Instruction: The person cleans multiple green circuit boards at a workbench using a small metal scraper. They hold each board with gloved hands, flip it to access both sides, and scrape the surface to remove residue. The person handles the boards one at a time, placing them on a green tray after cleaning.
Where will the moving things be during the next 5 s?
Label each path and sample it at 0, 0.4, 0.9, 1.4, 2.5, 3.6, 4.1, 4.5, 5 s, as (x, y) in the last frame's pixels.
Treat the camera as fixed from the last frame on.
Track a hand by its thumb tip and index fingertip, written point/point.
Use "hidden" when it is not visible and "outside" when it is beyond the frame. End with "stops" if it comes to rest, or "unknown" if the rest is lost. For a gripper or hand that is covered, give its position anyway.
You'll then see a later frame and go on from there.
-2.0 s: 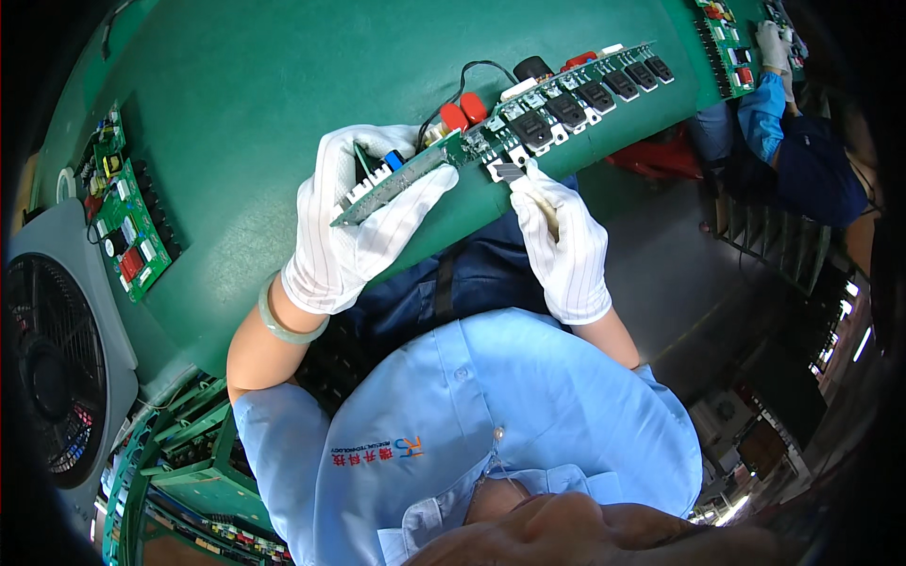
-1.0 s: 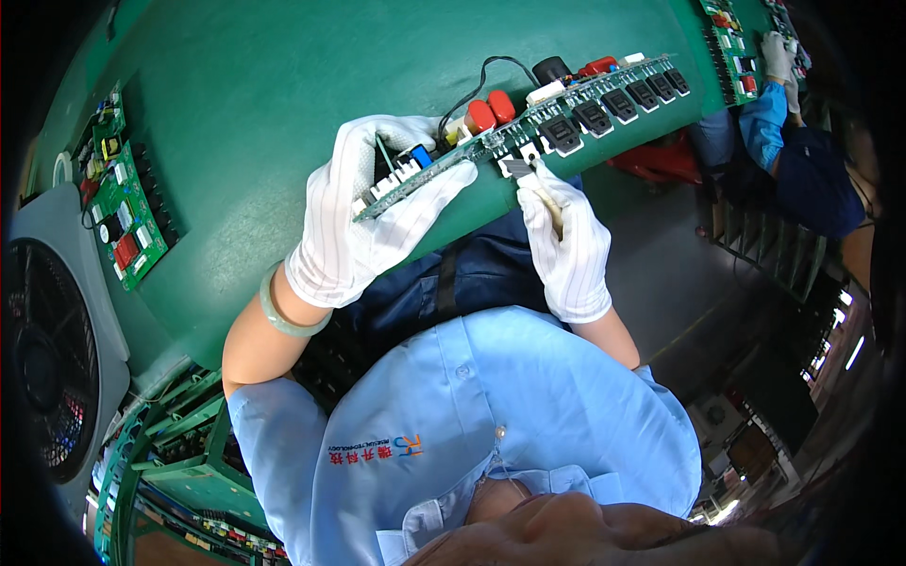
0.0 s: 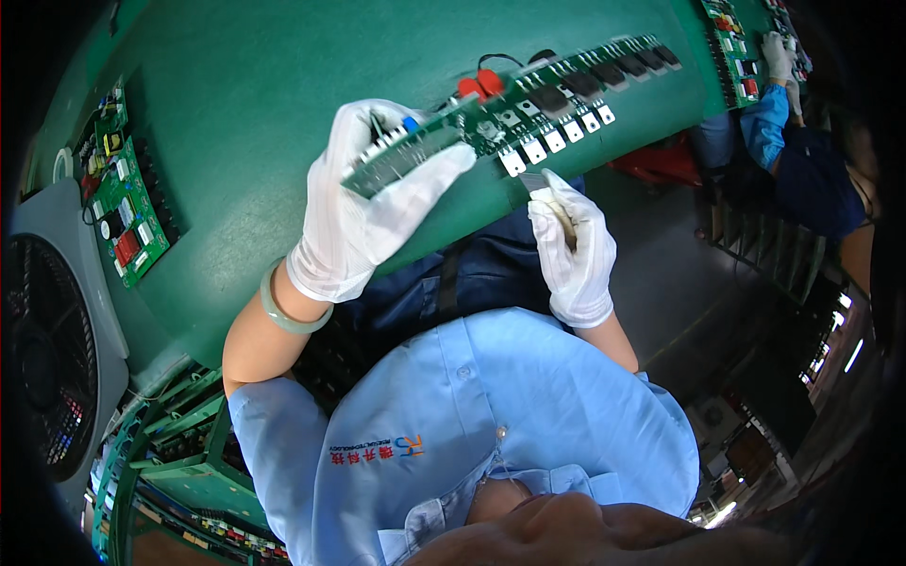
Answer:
green circuit board: (507, 113) (469, 90) stops
small metal scraper: (546, 197) (556, 178) (538, 158) (536, 159) (540, 160) (542, 160) (546, 159) (544, 162) (554, 160)
left hand: (454, 159)/(418, 129) (393, 132)/(423, 103) (376, 130)/(406, 98) (376, 130)/(406, 98) (373, 127)/(405, 97) (367, 132)/(402, 95) (374, 132)/(406, 94) stops
right hand: (543, 211)/(554, 196) (545, 192)/(561, 175) (525, 178)/(548, 161) (525, 177)/(548, 161) (527, 180)/(542, 165) (531, 178)/(544, 164) (535, 179)/(547, 162) (531, 183)/(544, 167) (544, 178)/(555, 167)

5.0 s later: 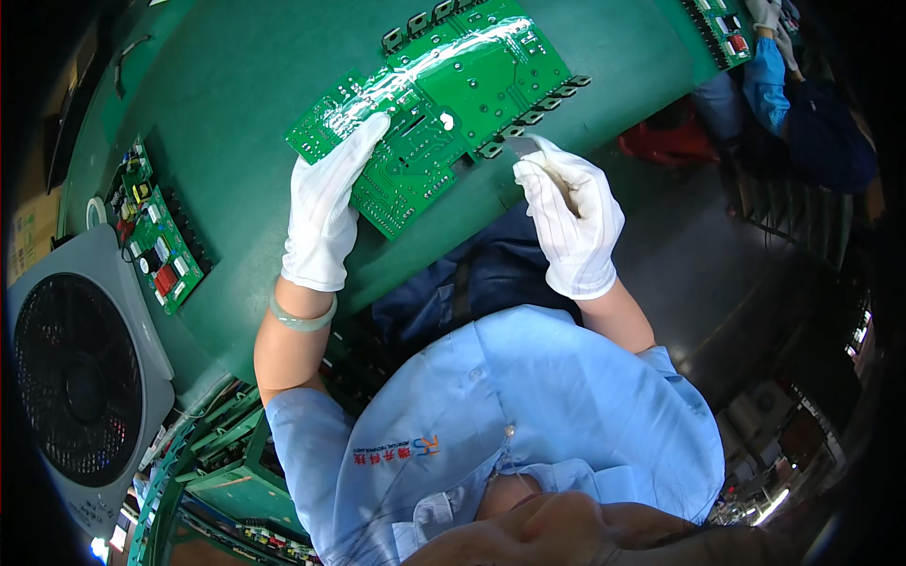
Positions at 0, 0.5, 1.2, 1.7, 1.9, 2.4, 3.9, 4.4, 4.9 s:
green circuit board: (439, 108) (456, 113) (429, 95) (311, 64) (363, 70) (448, 98) (412, 111) (421, 108) (419, 118)
small metal scraper: (537, 158) (547, 203) (655, 198) (511, 215) (668, 230) (680, 167) (608, 84) stops
left hand: (369, 159)/(390, 120) (416, 160)/(414, 143) (387, 159)/(365, 140) (295, 118)/(278, 99) (355, 137)/(291, 117) (397, 153)/(360, 98) (223, 126)/(281, 90) (227, 138)/(262, 97) (218, 154)/(249, 117)
right hand: (530, 178)/(539, 165) (536, 214)/(540, 206) (647, 186)/(625, 173) (537, 176)/(522, 167) (697, 208)/(691, 187) (662, 142)/(664, 120) (576, 99)/(547, 76) (571, 95)/(555, 69) (579, 99)/(554, 77)

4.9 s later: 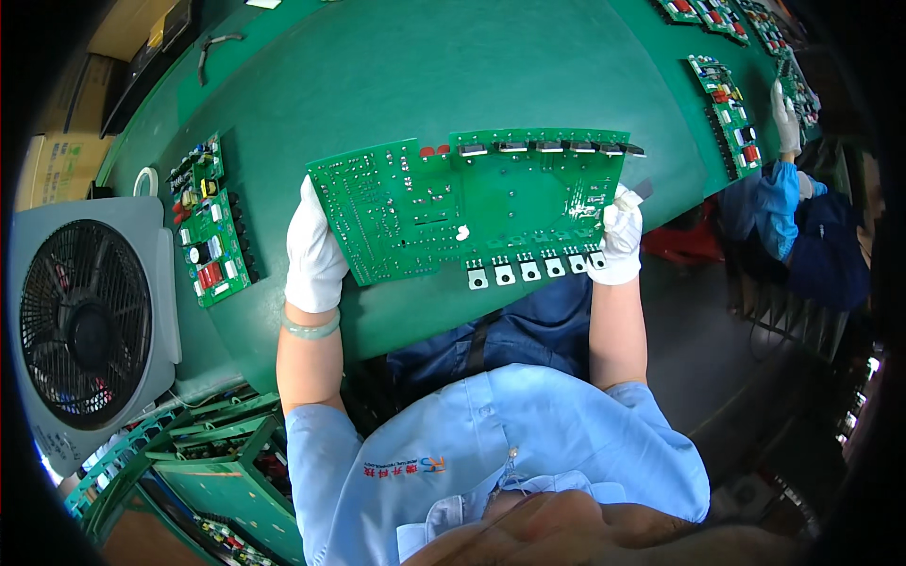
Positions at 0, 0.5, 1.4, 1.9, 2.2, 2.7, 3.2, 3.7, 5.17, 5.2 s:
green circuit board: (474, 207) (476, 200) (481, 191) (478, 194) (475, 194) (472, 193) (468, 193) (452, 200) (468, 221) (468, 221)
small metal scraper: (630, 200) (631, 188) (628, 176) (628, 177) (625, 179) (624, 182) (623, 183) (610, 187) (566, 192) (566, 192)
left hand: (302, 187)/(337, 165) (316, 180)/(352, 159) (333, 179)/(366, 153) (326, 180)/(363, 157) (317, 173)/(363, 154) (329, 161)/(376, 149) (328, 160)/(372, 148) (353, 164)/(376, 160) (405, 197)/(399, 178) (405, 197)/(399, 178)
right hand: (601, 208)/(585, 185) (605, 191)/(589, 170) (608, 176)/(591, 155) (607, 178)/(589, 157) (600, 180)/(585, 161) (602, 194)/(585, 174) (601, 190)/(583, 177) (572, 197)/(559, 192) (557, 202)/(566, 181) (557, 201)/(567, 180)

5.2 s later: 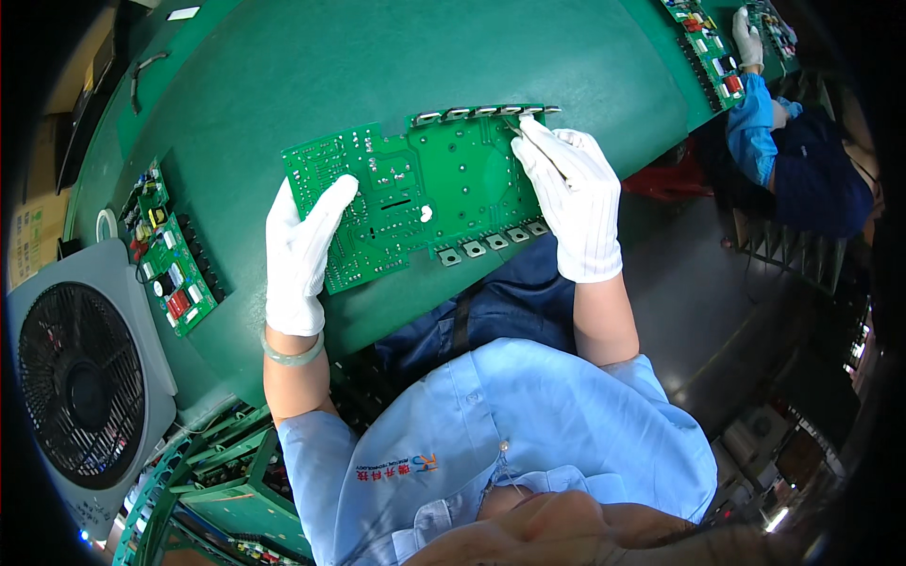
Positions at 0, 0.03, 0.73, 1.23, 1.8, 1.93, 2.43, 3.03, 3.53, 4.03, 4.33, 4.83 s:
small metal scraper: (532, 143) (532, 143) (524, 144) (535, 146) (534, 144) (539, 144) (527, 176) (578, 181) (643, 168) (596, 150) (565, 150) (544, 159)
right hand: (524, 155)/(530, 130) (524, 154)/(531, 129) (524, 155)/(527, 127) (533, 155)/(539, 126) (532, 152)/(536, 128) (533, 151)/(535, 127) (511, 174)/(509, 135) (557, 168)/(559, 138) (618, 150)/(617, 126) (580, 161)/(583, 123) (558, 162)/(568, 133) (542, 175)/(549, 141)

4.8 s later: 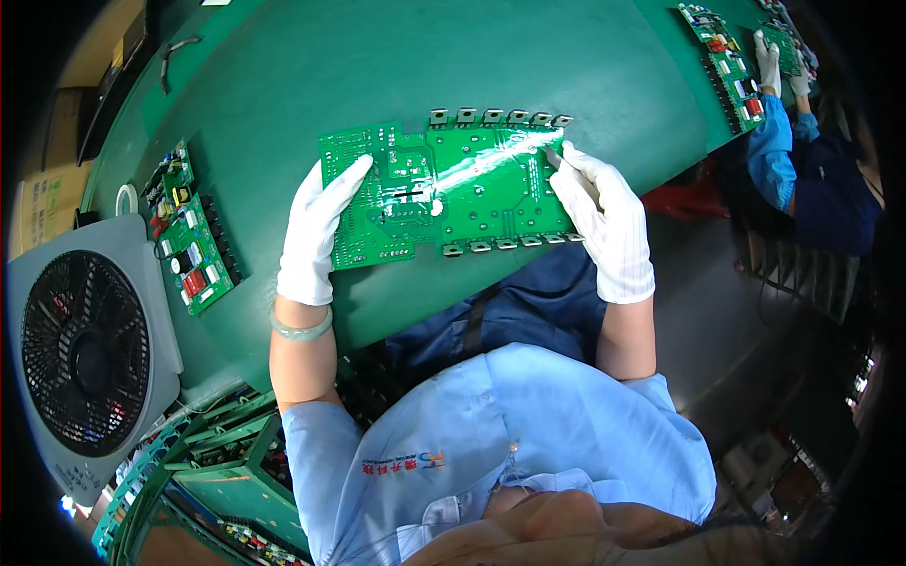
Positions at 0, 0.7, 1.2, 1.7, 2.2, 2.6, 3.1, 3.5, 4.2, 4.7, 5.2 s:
green circuit board: (446, 191) (447, 188) (453, 187) (453, 187) (457, 187) (381, 116) (258, 71) (324, 90) (433, 150) stops
small metal scraper: (566, 170) (574, 171) (584, 187) (595, 197) (596, 199) (645, 220) (415, 190) (702, 231) (620, 124) stops
left hand: (358, 165)/(366, 149) (366, 161)/(372, 145) (328, 154)/(361, 143) (292, 150)/(378, 134) (326, 152)/(373, 142) (231, 165)/(267, 121) (198, 178)/(224, 142) (219, 171)/(245, 126) (310, 145)/(326, 132) (302, 149)/(326, 132) (276, 145)/(328, 102)
right hand: (564, 185)/(572, 153) (565, 187)/(574, 154) (561, 194)/(579, 164) (560, 198)/(580, 168) (562, 197)/(579, 168) (635, 197)/(611, 161) (426, 154)/(379, 145) (734, 217)/(731, 201) (580, 120)/(562, 98) (581, 126)/(559, 106) (587, 121)/(564, 104)

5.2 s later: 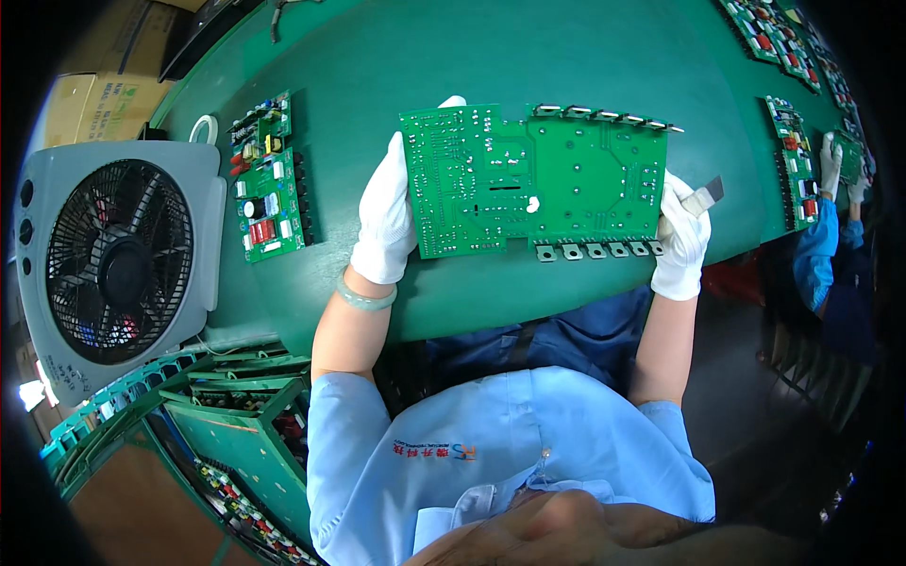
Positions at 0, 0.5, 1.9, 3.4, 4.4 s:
green circuit board: (537, 181) (543, 179) (551, 188) stops
left hand: (398, 130)/(452, 106) (400, 145)/(448, 130) (419, 152)/(454, 134) (420, 159)/(454, 134) (404, 152)/(453, 143)

